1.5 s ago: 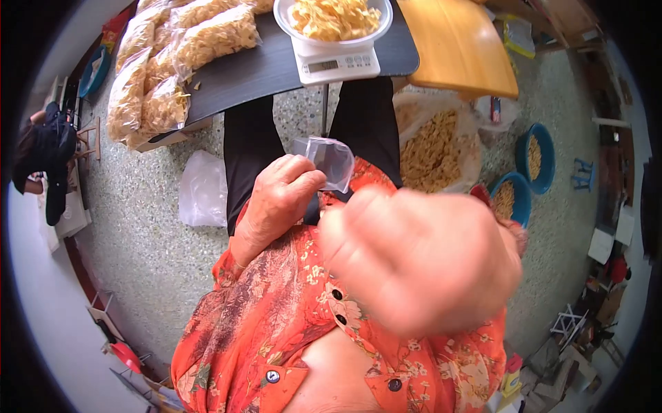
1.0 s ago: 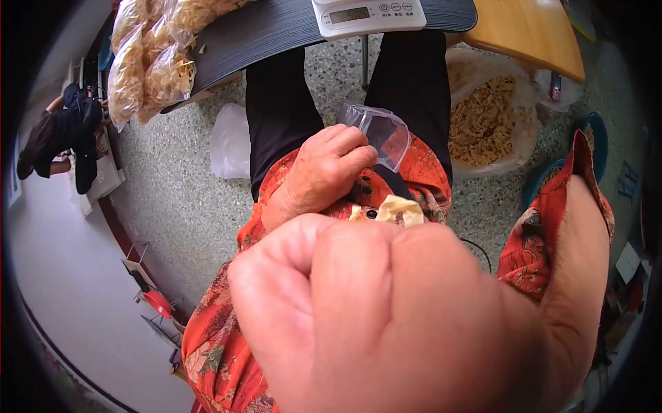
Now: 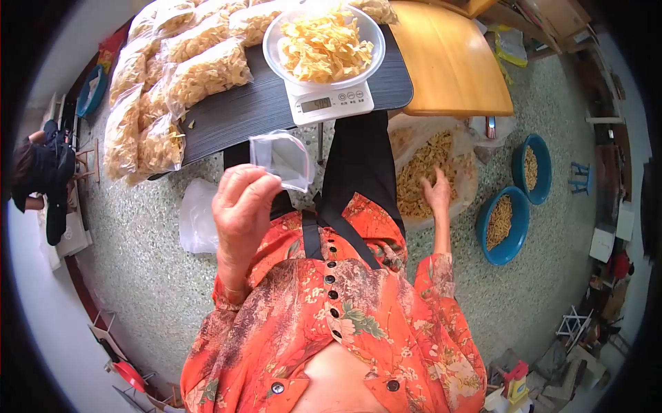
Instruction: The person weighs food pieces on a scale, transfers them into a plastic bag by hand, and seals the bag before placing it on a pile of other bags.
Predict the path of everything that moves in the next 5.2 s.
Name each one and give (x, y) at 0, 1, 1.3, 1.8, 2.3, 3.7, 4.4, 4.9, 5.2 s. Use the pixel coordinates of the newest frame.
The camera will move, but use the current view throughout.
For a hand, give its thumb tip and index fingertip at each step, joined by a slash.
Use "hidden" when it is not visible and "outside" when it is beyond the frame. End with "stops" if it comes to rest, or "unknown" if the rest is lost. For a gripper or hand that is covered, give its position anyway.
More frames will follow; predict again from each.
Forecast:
small clear zip bag: (282, 161) (234, 84) (235, 84) (240, 82) (246, 104) (214, 85) (221, 76) (225, 78) (224, 71)
bunch of yellow food strips: hidden hidden (327, 39) (345, 18) (240, 63) hidden hidden hidden hidden
left hand: (279, 189)/(275, 181) (224, 103)/(225, 92) (225, 105)/(228, 90) (227, 95)/(228, 84) (245, 98)/(244, 88) (222, 103)/(221, 96) (220, 99)/(217, 93) (224, 97)/(222, 91) (227, 94)/(223, 88)
right hand: (429, 172)/(433, 168) (319, 71)/(329, 49) (328, 47)/(339, 35) (362, 6)/(353, 12) (246, 67)/(253, 56) (240, 87)/(232, 88) (335, 48)/(337, 26) (341, 28)/(346, 19) (350, 7)/(356, 6)

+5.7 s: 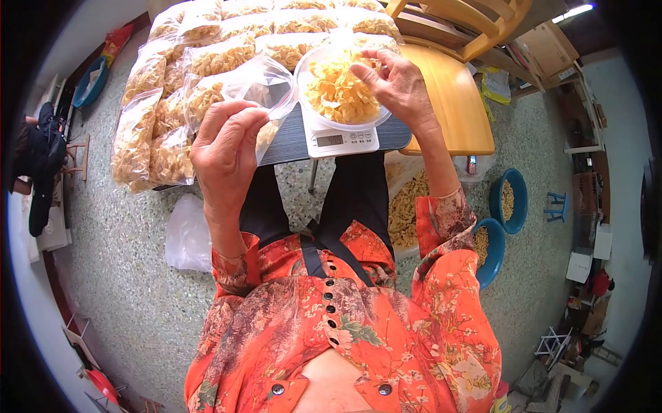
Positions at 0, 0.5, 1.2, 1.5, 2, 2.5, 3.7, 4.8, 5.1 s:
small clear zip bag: (265, 96) (265, 97) (272, 98) (271, 94) (269, 108) (247, 102) (272, 97) (282, 92) (284, 96)
bunch of yellow food strips: hidden hidden (361, 54) (388, 42) (271, 96) hidden hidden hidden hidden
bunch of yellow food strips: hidden hidden hidden hidden hidden hidden hidden (374, 51) (317, 57)
left hand: (263, 119)/(262, 112) (264, 120)/(263, 113) (272, 121)/(270, 114) (269, 120)/(269, 109) (271, 122)/(270, 114) (244, 111)/(238, 103) (266, 112)/(263, 104) (283, 117)/(281, 108) (287, 117)/(287, 110)
right hand: (352, 70)/(364, 59) (345, 80)/(356, 61) (372, 55)/(373, 50) (392, 45)/(392, 44) (280, 91)/(283, 78) (369, 76)/(374, 69) (367, 88)/(367, 79) (390, 54)/(388, 50) (345, 51)/(344, 44)

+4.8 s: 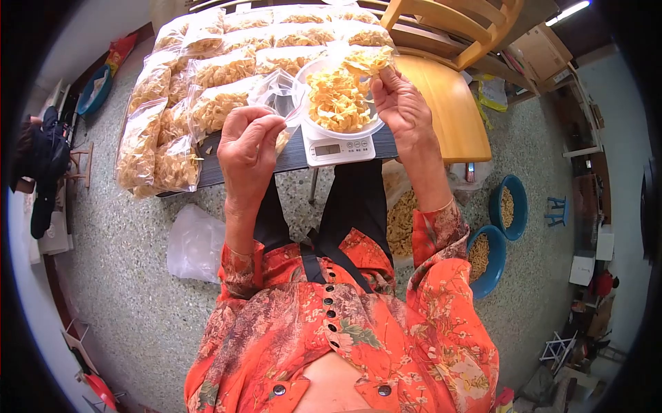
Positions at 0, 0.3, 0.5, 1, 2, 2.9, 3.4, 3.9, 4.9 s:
small clear zip bag: (280, 103) (283, 107) (279, 117) (273, 116) (254, 115) (267, 114) (272, 110) (283, 112) (267, 121)
bunch of yellow food strips: (368, 62) (313, 69) (279, 95) (283, 112) hidden hidden hidden hidden hidden
bunch of yellow food strips: hidden hidden hidden hidden hidden (351, 74) (360, 68) (298, 80) hidden
left hand: (281, 126)/(280, 118) (286, 126)/(285, 119) (279, 125)/(279, 118) (275, 126)/(273, 119) (257, 125)/(253, 117) (268, 124)/(265, 116) (274, 123)/(272, 116) (286, 127)/(285, 118) (265, 126)/(261, 116)
right hand: (383, 65)/(381, 61) (339, 63)/(338, 57) (291, 87)/(292, 80) (285, 102)/(280, 97) (334, 81)/(340, 73) (356, 67)/(357, 65) (371, 62)/(373, 62) (312, 73)/(322, 68) (280, 101)/(276, 99)

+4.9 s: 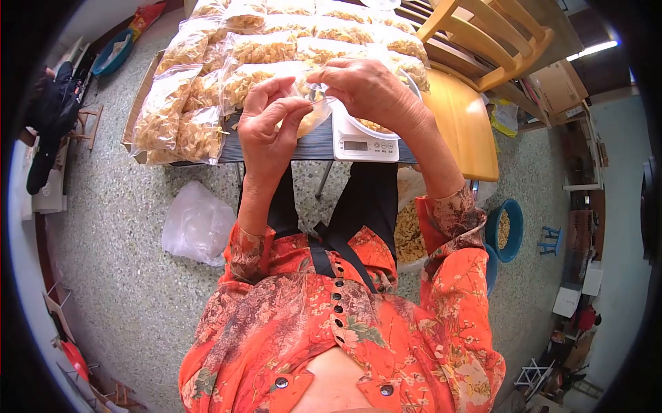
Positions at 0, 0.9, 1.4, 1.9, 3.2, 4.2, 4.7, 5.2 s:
small clear zip bag: (312, 105) (307, 98) (316, 96) (311, 94) (328, 95) (310, 94) (314, 97) (320, 96)
bunch of yellow food strips: hidden hidden hidden (373, 77) (338, 65) hidden hidden hidden
left hand: (309, 109)/(308, 99) (308, 106)/(305, 97) (316, 109)/(314, 100) (307, 106)/(305, 97) (328, 115)/(328, 106) (306, 106)/(305, 97) (314, 109)/(313, 99) (317, 110)/(316, 101)
right hand: (327, 89)/(323, 86) (404, 94)/(404, 90) (377, 71)/(382, 64) (378, 76)/(382, 74) (349, 60)/(357, 58) (384, 70)/(377, 59) (384, 91)/(385, 84) (357, 86)/(363, 82)

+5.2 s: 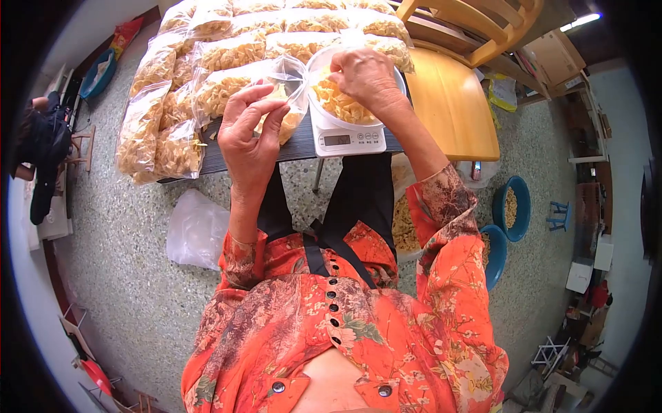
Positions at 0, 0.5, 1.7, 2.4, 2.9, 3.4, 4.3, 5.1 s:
small clear zip bag: (286, 95) (285, 95) (278, 102) (273, 100) (270, 101) (284, 103) (275, 92) (281, 99)
bunch of yellow food strips: hidden (374, 53) (280, 95) hidden hidden hidden hidden hidden
bunch of yellow food strips: hidden hidden hidden hidden (363, 78) (324, 66) hidden hidden
left hand: (285, 110)/(282, 100) (286, 110)/(284, 101) (280, 114)/(280, 106) (279, 117)/(281, 108) (271, 115)/(273, 106) (282, 116)/(284, 108) (277, 103)/(275, 94) (278, 116)/(279, 106)
right hand: (331, 77)/(338, 71) (384, 43)/(382, 47) (298, 73)/(285, 68) (359, 103)/(353, 90) (366, 83)/(367, 78) (328, 73)/(331, 65) (353, 93)/(349, 80) (369, 64)/(368, 62)

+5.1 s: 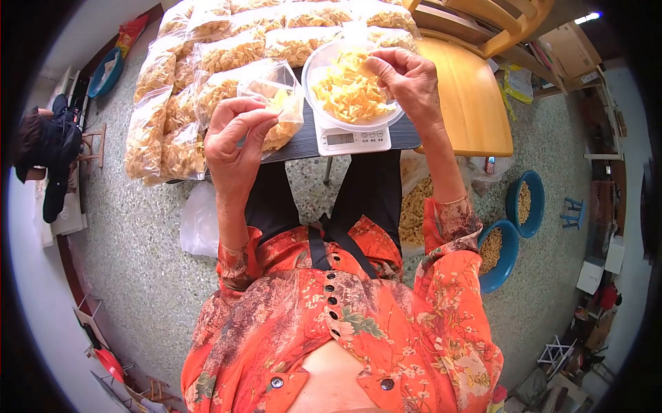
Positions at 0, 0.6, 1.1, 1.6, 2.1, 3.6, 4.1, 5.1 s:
bunch of yellow food strips: (361, 66) (364, 56) (274, 76) hidden hidden hidden hidden hidden
bunch of yellow food strips: hidden hidden hidden hidden hidden (377, 57) (302, 80) hidden
left hand: (275, 121)/(274, 112) (276, 125)/(273, 114) (279, 127)/(277, 118) (271, 125)/(268, 116) (265, 123)/(261, 115) (278, 126)/(276, 118) (293, 129)/(291, 119) (280, 124)/(276, 116)
right hand: (367, 61)/(367, 59) (373, 57)/(368, 57) (288, 72)/(291, 73) (268, 113)/(281, 110) (374, 83)/(373, 73) (390, 54)/(387, 49) (314, 67)/(314, 62) (350, 98)/(348, 84)

